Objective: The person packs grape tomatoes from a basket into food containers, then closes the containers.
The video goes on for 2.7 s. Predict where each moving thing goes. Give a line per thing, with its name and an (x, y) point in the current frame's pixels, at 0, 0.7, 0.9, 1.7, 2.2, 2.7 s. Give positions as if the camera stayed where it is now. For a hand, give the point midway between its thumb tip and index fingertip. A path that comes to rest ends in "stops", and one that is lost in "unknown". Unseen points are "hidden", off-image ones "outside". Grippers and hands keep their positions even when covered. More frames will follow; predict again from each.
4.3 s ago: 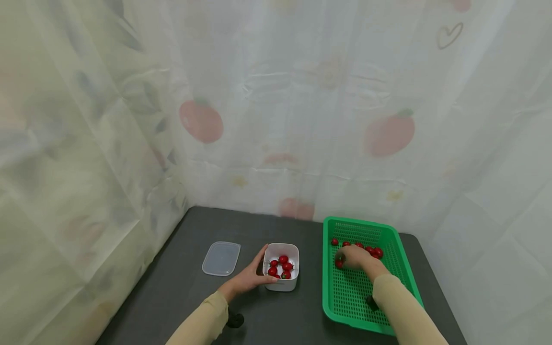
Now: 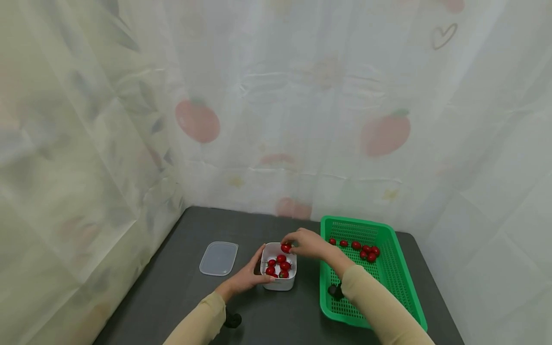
red grape tomato: (285, 247) (278, 256) (275, 259) hidden hidden hidden
right hand: (279, 250) (272, 257) (270, 260) (275, 257) (307, 244) (340, 238)

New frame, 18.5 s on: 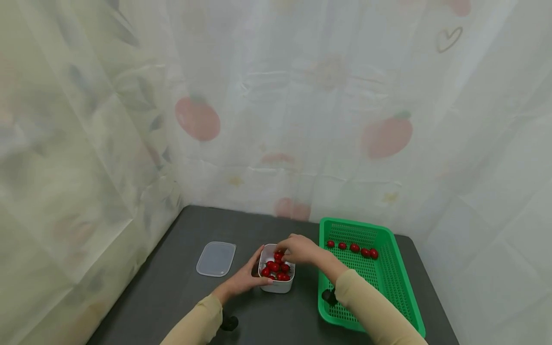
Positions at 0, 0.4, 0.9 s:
red grape tomato: (279, 255) (275, 261) (272, 266)
right hand: (273, 258) (269, 262) (268, 269)

